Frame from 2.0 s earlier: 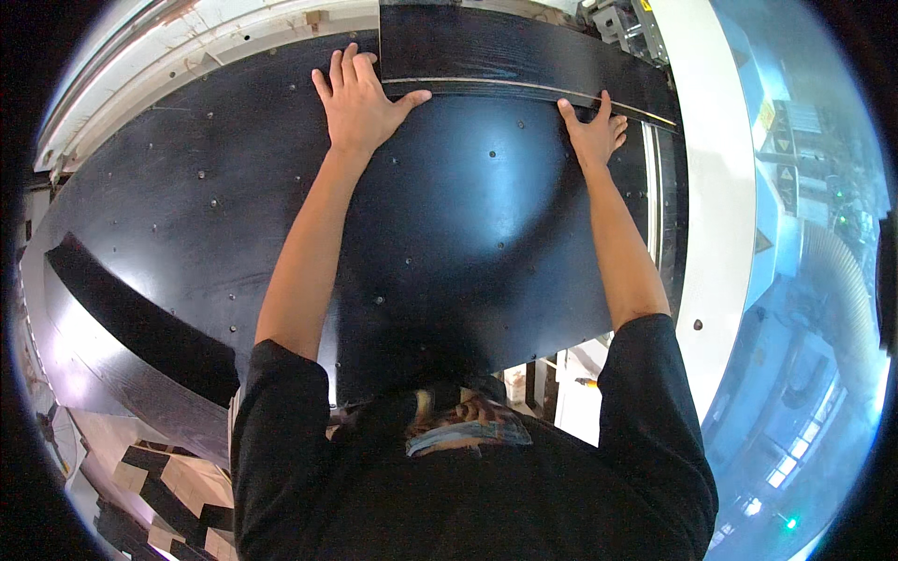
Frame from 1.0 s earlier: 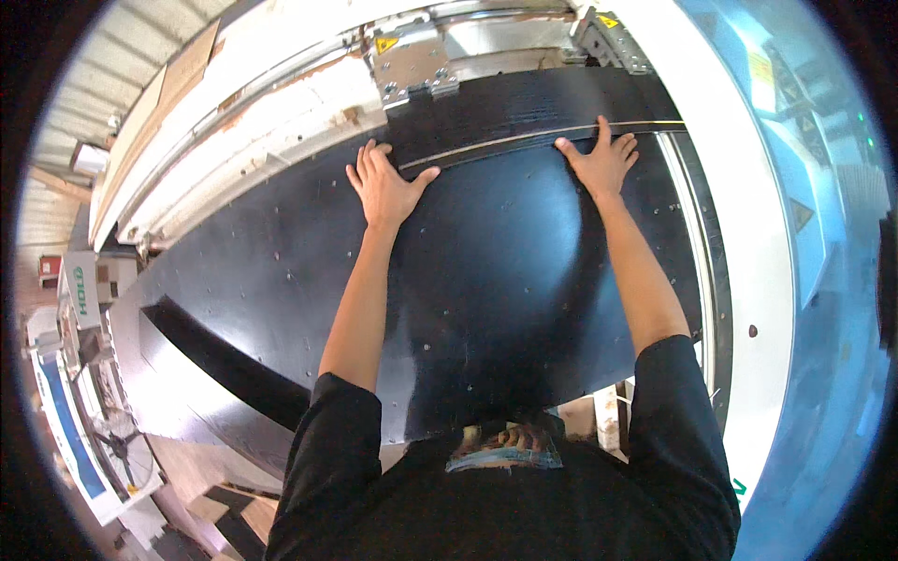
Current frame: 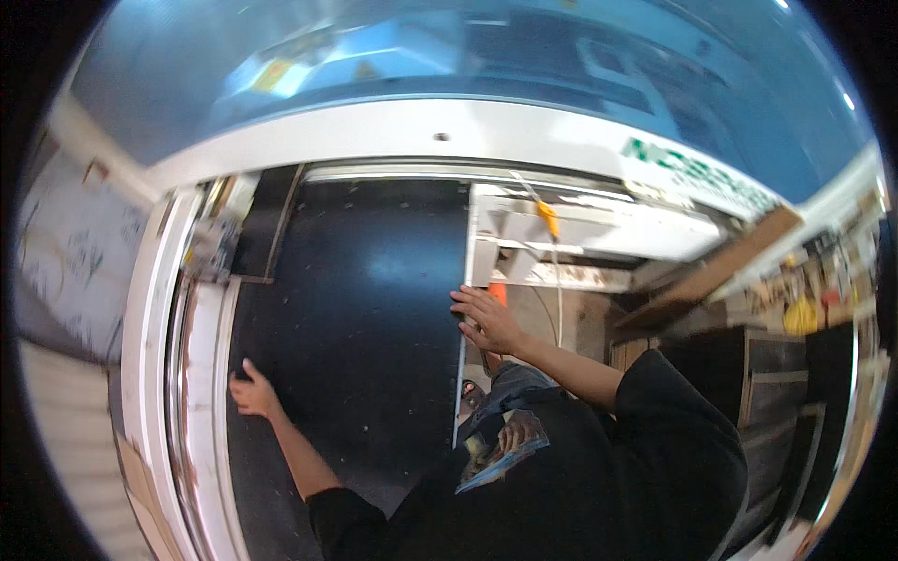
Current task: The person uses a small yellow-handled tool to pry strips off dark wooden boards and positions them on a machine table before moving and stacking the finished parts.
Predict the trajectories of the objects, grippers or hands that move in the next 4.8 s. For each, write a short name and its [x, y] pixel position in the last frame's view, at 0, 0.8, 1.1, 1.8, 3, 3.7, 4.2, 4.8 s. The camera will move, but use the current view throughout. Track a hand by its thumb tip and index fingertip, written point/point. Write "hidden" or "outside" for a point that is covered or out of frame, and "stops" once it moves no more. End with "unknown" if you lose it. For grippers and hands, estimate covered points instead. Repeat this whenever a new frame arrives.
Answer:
left hand: [244, 363]/[232, 377] [428, 326]/[397, 308] [484, 345]/[466, 317] [565, 299]/[563, 278] [687, 368]/[682, 370] [666, 401]/[652, 400] [684, 383]/[660, 392] [590, 385]/[585, 384]
right hand: [460, 325]/[454, 306] [565, 448]/[562, 448] [594, 431]/[590, 434] [575, 473]/[568, 474] [703, 395]/[696, 400] [685, 425]/[672, 434] [693, 415]/[671, 416] [641, 470]/[624, 457]

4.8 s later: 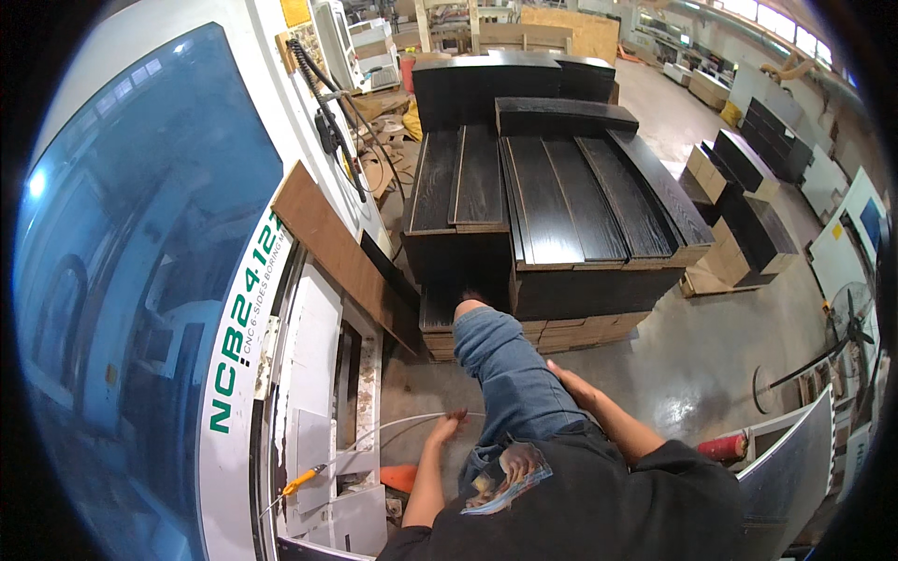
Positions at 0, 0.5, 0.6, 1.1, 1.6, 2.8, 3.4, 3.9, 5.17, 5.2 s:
bunch of dark grooved wooden boards: [435, 180] [435, 180] [435, 180] [435, 180] [435, 180] [437, 176] [451, 176] [444, 199] [482, 170] [483, 169]
left hand: [463, 411]/[465, 410] [457, 459]/[456, 466] [454, 459]/[452, 466] [466, 383]/[463, 388] [436, 329]/[428, 327] [414, 226]/[408, 235] [449, 231]/[436, 233] [429, 263]/[414, 266] [452, 231]/[443, 242] [450, 228]/[441, 234]
right hand: [547, 363]/[535, 374] [516, 351]/[515, 346] [515, 358]/[512, 351] [581, 391]/[582, 387] [557, 355]/[558, 351] [483, 308]/[485, 305] [463, 248]/[445, 264] [455, 255]/[439, 267] [482, 191]/[486, 190] [479, 199]/[482, 199]

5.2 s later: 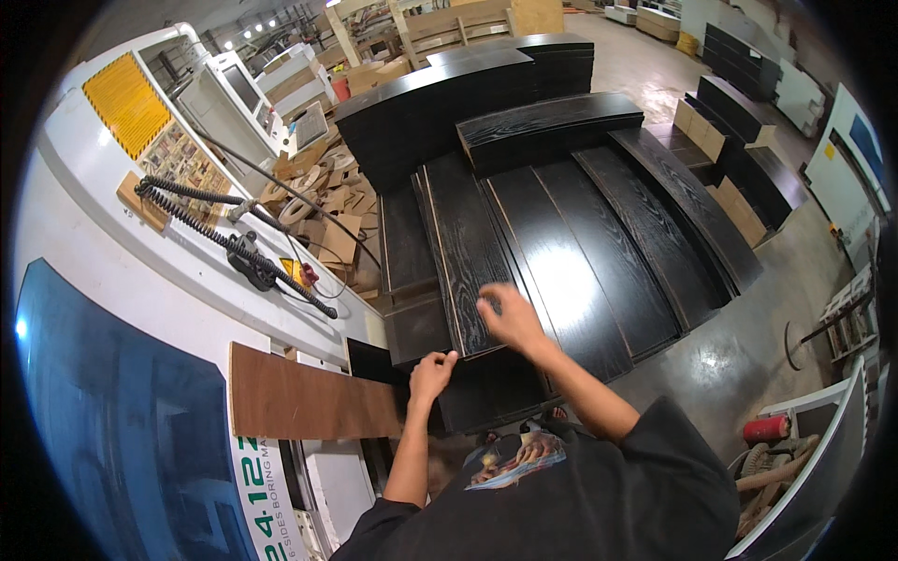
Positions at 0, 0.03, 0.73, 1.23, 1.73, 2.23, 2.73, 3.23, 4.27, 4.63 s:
bunch of dark grooved wooden boards: [467, 250] [469, 247] [479, 252] [479, 250] [484, 268] [486, 296] [487, 342] [496, 343] [519, 483] outside
left hand: [455, 352]/[446, 359] [451, 346]/[440, 349] [468, 280]/[446, 270] [472, 304]/[449, 293] [450, 341]/[446, 336] [437, 388]/[436, 380] [417, 406]/[413, 394] [447, 224]/[439, 209] [483, 343]/[480, 344] [595, 432]/[588, 422]
right hand: [482, 306]/[485, 297] [482, 319]/[484, 312] [503, 395]/[499, 396] [511, 320]/[504, 325] [514, 343]/[509, 346] [517, 381]/[513, 382] [519, 443]/[530, 429] [536, 463]/[538, 456] outside/[574, 559] outside

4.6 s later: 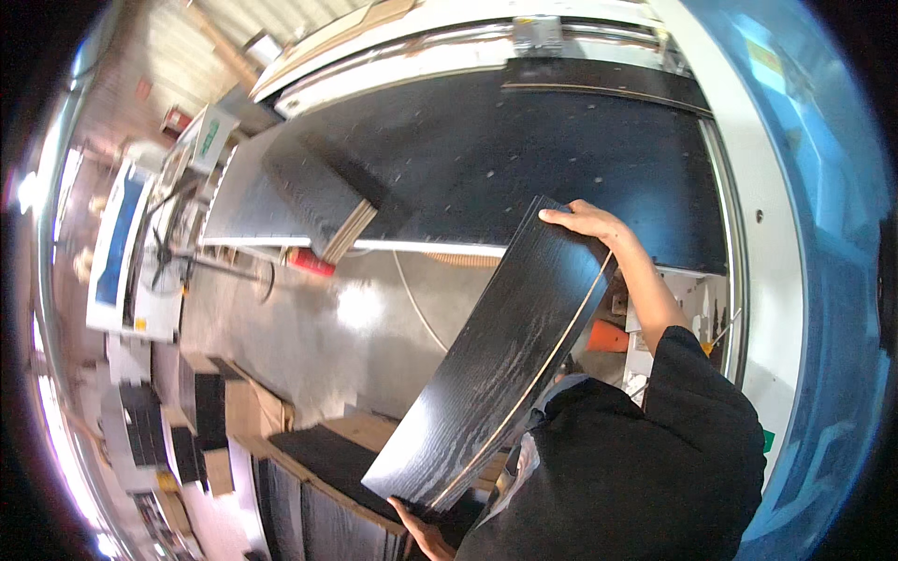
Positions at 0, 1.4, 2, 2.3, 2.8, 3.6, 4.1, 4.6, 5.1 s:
bunch of dark grooved wooden boards: [494, 358] [571, 216] [586, 191] [592, 193] [601, 193] [597, 192] stops
yellow-handled air gun tool: [709, 346] [709, 346] [709, 346] [703, 360] [721, 337] [652, 313] [591, 292] [615, 316] [646, 313]
left hand: [390, 499]/[404, 485] [420, 226]/[413, 246] [440, 165]/[433, 181] [448, 162]/[441, 178] [508, 141]/[492, 113] [568, 151]/[560, 137] [567, 154]/[560, 142] [565, 151]/[558, 143] [559, 150]/[554, 146]
right hand: [542, 217]/[569, 220] [561, 259]/[559, 276] [640, 282]/[653, 273] [696, 348]/[708, 361] [711, 326]/[704, 334] [635, 310]/[640, 318] [580, 297]/[593, 295] [601, 316]/[604, 327] [634, 307]/[637, 313]

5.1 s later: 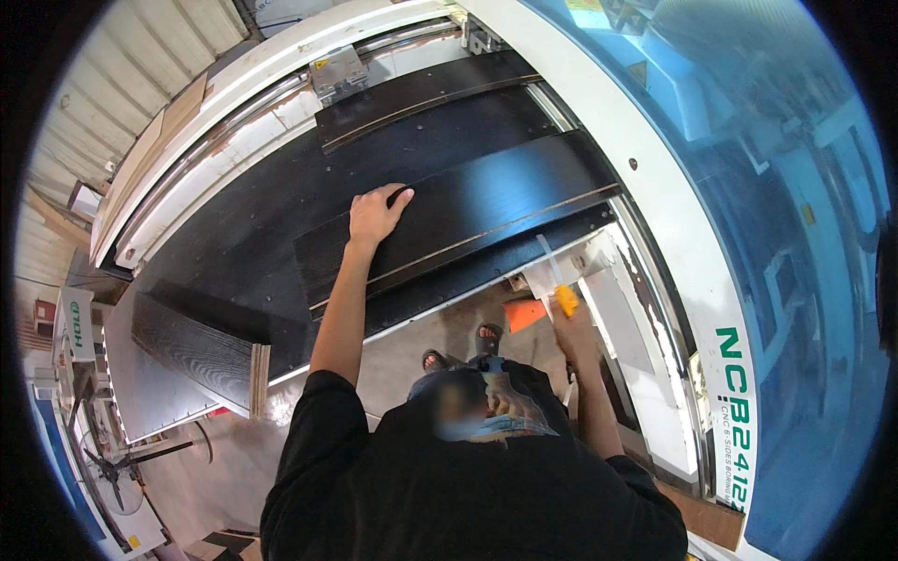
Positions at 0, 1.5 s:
yellow-handled air gun tool: [565, 299] [485, 309]
right hand: [551, 300]/[555, 300] [468, 322]/[482, 319]

